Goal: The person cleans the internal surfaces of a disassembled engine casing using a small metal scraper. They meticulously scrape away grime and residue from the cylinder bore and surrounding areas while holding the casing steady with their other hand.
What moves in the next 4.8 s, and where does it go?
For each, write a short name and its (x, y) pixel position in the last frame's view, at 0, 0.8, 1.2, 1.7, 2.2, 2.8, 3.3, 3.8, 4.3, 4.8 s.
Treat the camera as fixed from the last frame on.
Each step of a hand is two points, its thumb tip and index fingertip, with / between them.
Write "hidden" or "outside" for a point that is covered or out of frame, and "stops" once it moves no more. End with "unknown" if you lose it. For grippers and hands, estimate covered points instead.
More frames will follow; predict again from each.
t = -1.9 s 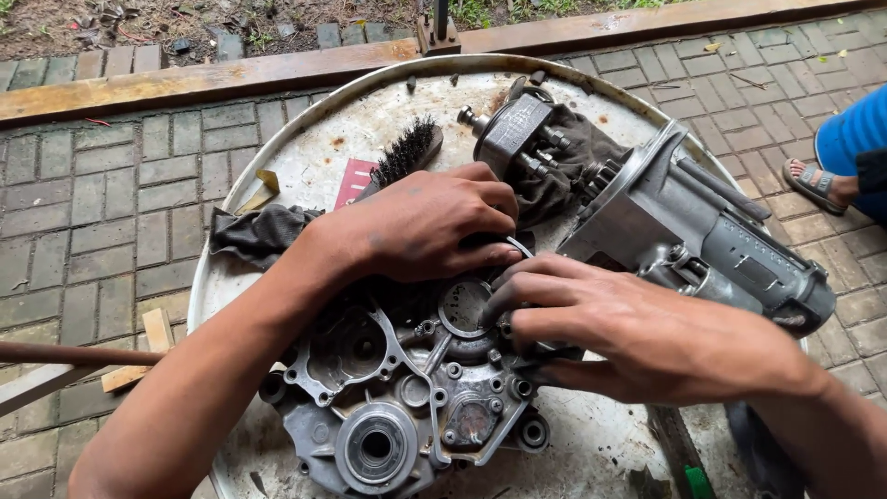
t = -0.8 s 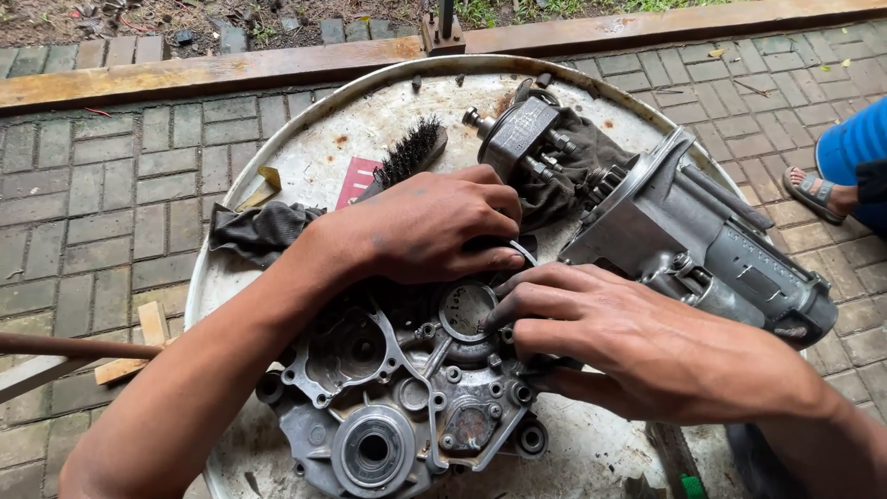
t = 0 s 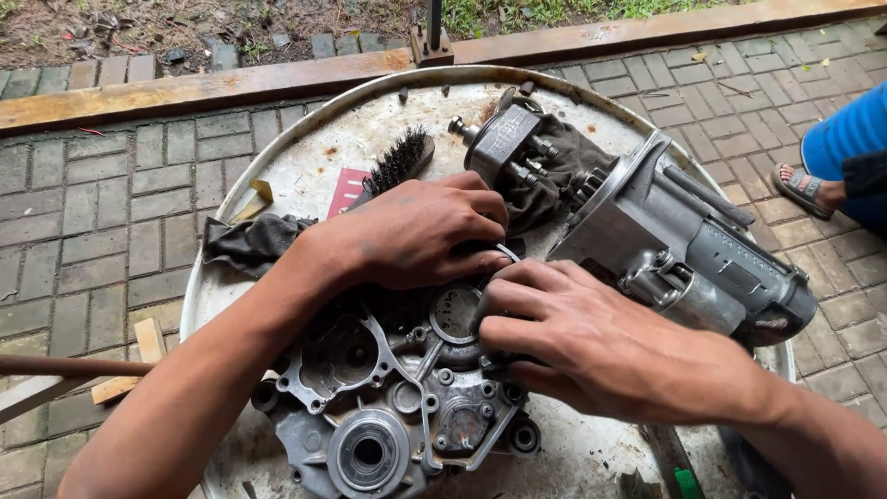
small folded piece of dark gray sandpaper: (502, 360) (524, 308) (548, 283) (538, 321) (528, 359) (511, 364) (510, 345) (530, 358) (531, 367) (526, 366)
right hand: (496, 381)/(505, 362) (525, 325)/(510, 300) (552, 293)/(539, 270) (556, 318)/(531, 311) (532, 349)/(525, 348) (507, 365)/(503, 357) (497, 356)/(503, 347) (520, 379)/(548, 364) (542, 392)/(518, 357) (518, 385)/(540, 367)

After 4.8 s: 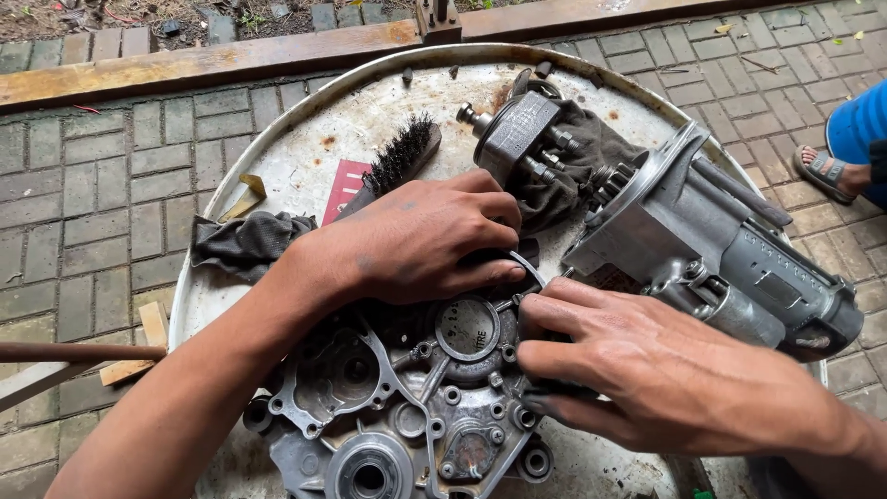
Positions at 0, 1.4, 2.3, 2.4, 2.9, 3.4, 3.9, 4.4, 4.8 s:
small folded piece of dark gray sandpaper: (541, 387) (554, 344) (548, 388) (548, 387) (542, 386) (537, 387) (534, 387) (543, 385) (523, 386)
right hand: (532, 408)/(556, 388) (543, 349)/(505, 325) (533, 403)/(551, 387) (531, 402)/(549, 386) (531, 401)/(548, 385) (536, 405)/(568, 387) (522, 402)/(550, 386) (530, 404)/(560, 389) (522, 402)/(543, 386)

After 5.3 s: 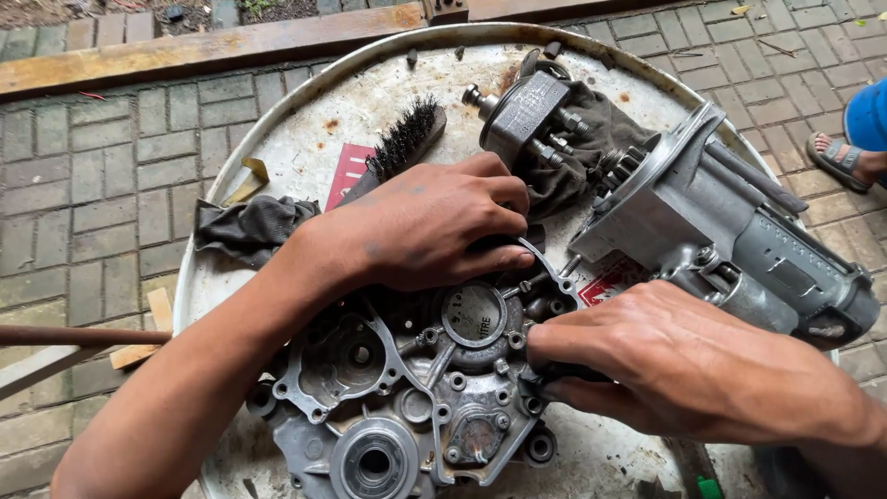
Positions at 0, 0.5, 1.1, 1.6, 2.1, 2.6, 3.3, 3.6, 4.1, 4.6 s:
small folded piece of dark gray sandpaper: (546, 374) (531, 374) (530, 373) (529, 368) (544, 377) (514, 375) (527, 369) (534, 367) (549, 361) (555, 440)
left hand: (534, 270)/(497, 251) (534, 269)/(495, 253) (538, 268)/(502, 251) (538, 267)/(512, 249) (538, 266)/(506, 250) (537, 265)/(520, 244) (539, 257)/(520, 236) (532, 249)/(520, 226) (560, 271)/(529, 212) (530, 276)/(528, 213)
right hand: (543, 391)/(576, 379) (535, 389)/(555, 374) (541, 389)/(558, 376) (530, 382)/(558, 371) (562, 393)/(568, 378) (534, 387)/(545, 380) (531, 331)/(536, 335) (511, 334)/(510, 313) (529, 380)/(502, 342) (576, 446)/(556, 422)

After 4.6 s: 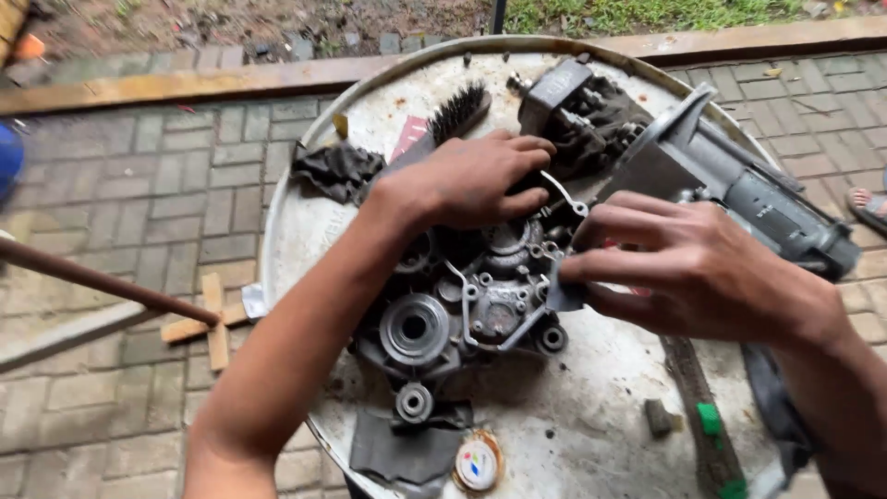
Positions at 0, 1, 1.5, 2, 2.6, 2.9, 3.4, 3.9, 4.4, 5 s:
small folded piece of dark gray sandpaper: (563, 291) (550, 298) (555, 297) (549, 290) (536, 301) (537, 302) (528, 306) (542, 291) stops
left hand: (552, 198)/(553, 160) (527, 178)/(542, 157) (515, 168)/(531, 154) (513, 176)/(522, 154) (515, 180)/(521, 150) (514, 182)/(519, 150) (514, 183)/(519, 149) (516, 183)/(521, 149) (516, 179)/(518, 152) (515, 181)/(514, 158)
right hand: (579, 298)/(564, 274) (563, 310)/(541, 307) (557, 326)/(550, 306) (545, 312)/(543, 296) (532, 335)/(533, 313) (531, 326)/(529, 310) (529, 341)/(525, 313) (529, 318)/(538, 294) (543, 314)/(541, 290) (550, 299)/(539, 297)

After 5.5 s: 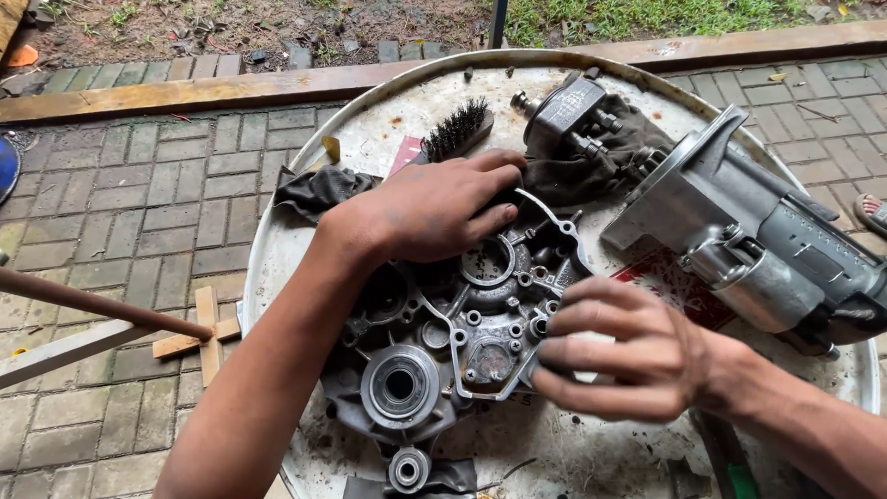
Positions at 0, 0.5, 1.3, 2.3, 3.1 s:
small folded piece of dark gray sandpaper: (538, 367) (554, 331) (547, 348) (552, 333) (539, 344)
right hand: (551, 385)/(540, 378) (551, 356)/(550, 337) (545, 373)/(545, 350) (552, 367)/(551, 339) (537, 368)/(539, 352)

